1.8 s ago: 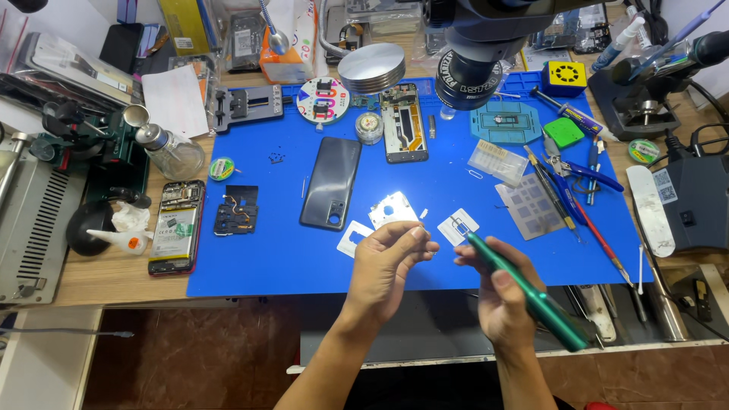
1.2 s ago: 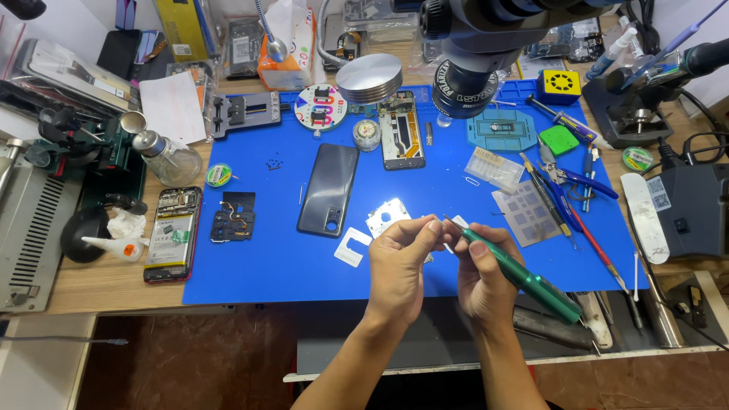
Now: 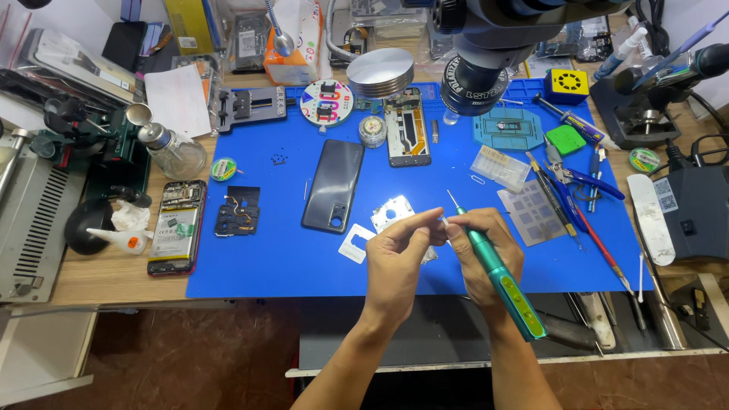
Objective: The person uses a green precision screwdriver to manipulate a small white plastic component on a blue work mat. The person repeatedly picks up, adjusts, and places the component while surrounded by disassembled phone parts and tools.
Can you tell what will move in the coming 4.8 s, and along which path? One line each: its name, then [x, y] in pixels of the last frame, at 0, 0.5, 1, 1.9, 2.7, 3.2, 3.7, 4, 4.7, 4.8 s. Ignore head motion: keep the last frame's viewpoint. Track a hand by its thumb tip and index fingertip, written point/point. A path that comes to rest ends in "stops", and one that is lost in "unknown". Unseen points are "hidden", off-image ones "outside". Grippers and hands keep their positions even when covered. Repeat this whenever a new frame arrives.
green pen-shaped precision screwdriver: [500, 276] [496, 282] [497, 279] [485, 283] [506, 286] [524, 289] [525, 281] [523, 278] stops
left hand: [432, 227]/[441, 208] [435, 226]/[442, 211] [435, 221]/[444, 218] [435, 225]/[439, 221] stops
right hand: [449, 222]/[449, 219] [448, 225]/[449, 223] [449, 227]/[445, 225] [442, 227]/[441, 226] [462, 238]/[459, 217] [476, 252]/[482, 237] [477, 249]/[482, 235] stops

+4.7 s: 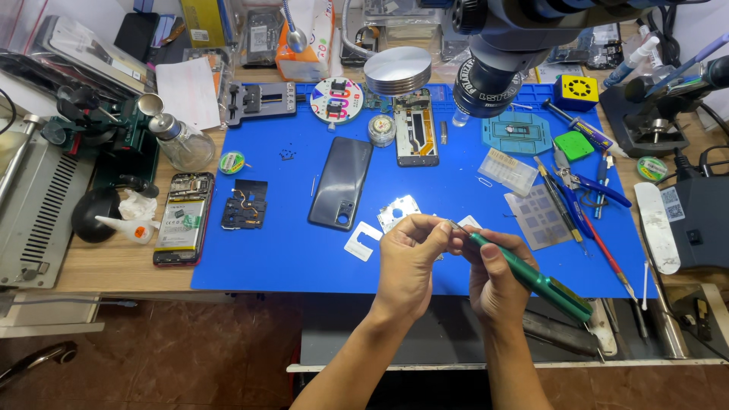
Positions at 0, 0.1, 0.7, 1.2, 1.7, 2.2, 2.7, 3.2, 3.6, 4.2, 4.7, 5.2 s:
small white plastic component: [451, 225] [451, 225] [448, 226] [448, 226] [447, 226] [443, 225] [442, 225] [442, 225] [443, 225] [442, 226] [438, 225] [435, 224]
right hand: [486, 245]/[487, 236] [486, 245]/[486, 237] [483, 245]/[484, 237] [483, 244]/[483, 237] [481, 245]/[482, 238] [479, 243]/[478, 237] [477, 243]/[477, 237] [474, 243]/[477, 235] stops

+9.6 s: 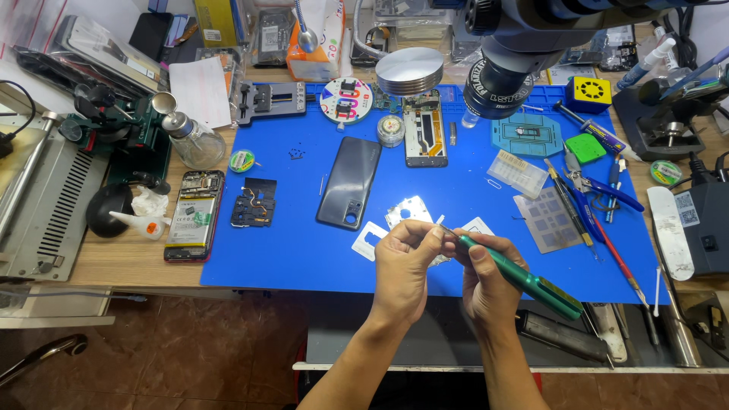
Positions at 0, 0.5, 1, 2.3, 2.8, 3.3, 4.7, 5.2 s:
small white plastic component: [440, 227] [439, 227] [439, 226] [438, 226] [435, 228] [428, 232] stops
left hand: [444, 231]/[444, 231] [442, 230]/[443, 230] [441, 231]/[442, 231] [440, 230]/[440, 231] [437, 231]/[438, 231] [430, 234]/[430, 233] stops

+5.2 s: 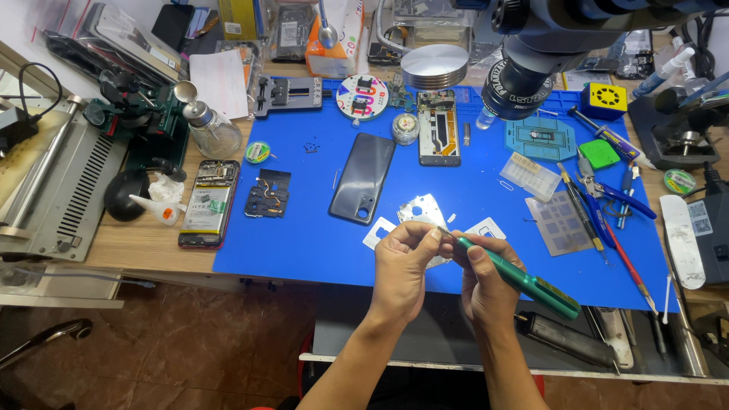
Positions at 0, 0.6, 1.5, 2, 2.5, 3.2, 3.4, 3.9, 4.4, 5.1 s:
green pen-shaped precision screwdriver: [517, 277] [516, 277] [522, 279] [522, 279] [521, 278] [519, 279] [518, 279] [518, 278] [539, 281] [513, 295]
small white plastic component: [439, 229] [438, 230] [442, 229] [440, 230] [440, 229] [438, 227] [438, 227] [438, 229] [434, 230] [452, 239]
right hand: [473, 247]/[473, 240] [471, 247]/[471, 240] [478, 248]/[478, 243] [478, 247]/[476, 242] [476, 246]/[476, 241] [474, 246]/[473, 240] [474, 246]/[473, 240] [473, 247]/[474, 241] [533, 255]/[509, 221] [457, 248]/[450, 242]

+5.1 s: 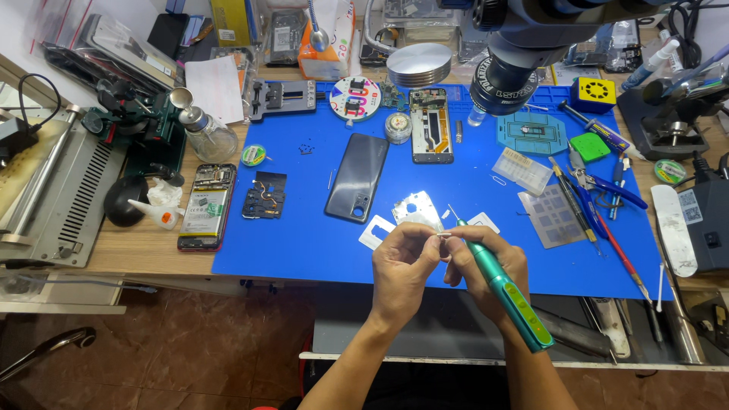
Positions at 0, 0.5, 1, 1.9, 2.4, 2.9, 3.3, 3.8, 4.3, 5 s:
green pen-shaped precision screwdriver: [505, 287] [502, 285] [491, 285] [466, 293] [486, 286] [476, 293] [501, 291] [522, 284] [506, 293] [483, 332]
left hand: [440, 237]/[441, 236] [445, 242]/[446, 235] [440, 238]/[442, 236] [439, 243]/[434, 242] [439, 242]/[444, 238] [448, 244]/[448, 240] [442, 240]/[449, 240] [433, 228]/[441, 251] [445, 237]/[448, 232] [434, 235]/[431, 242]
right hand: [449, 242]/[442, 238] [454, 242]/[448, 241] [444, 244]/[441, 244] [440, 257]/[433, 245] [443, 246]/[444, 242] [447, 253]/[447, 245] [458, 243]/[457, 240] [466, 232]/[458, 232] [472, 235]/[462, 217] [444, 281]/[465, 276]

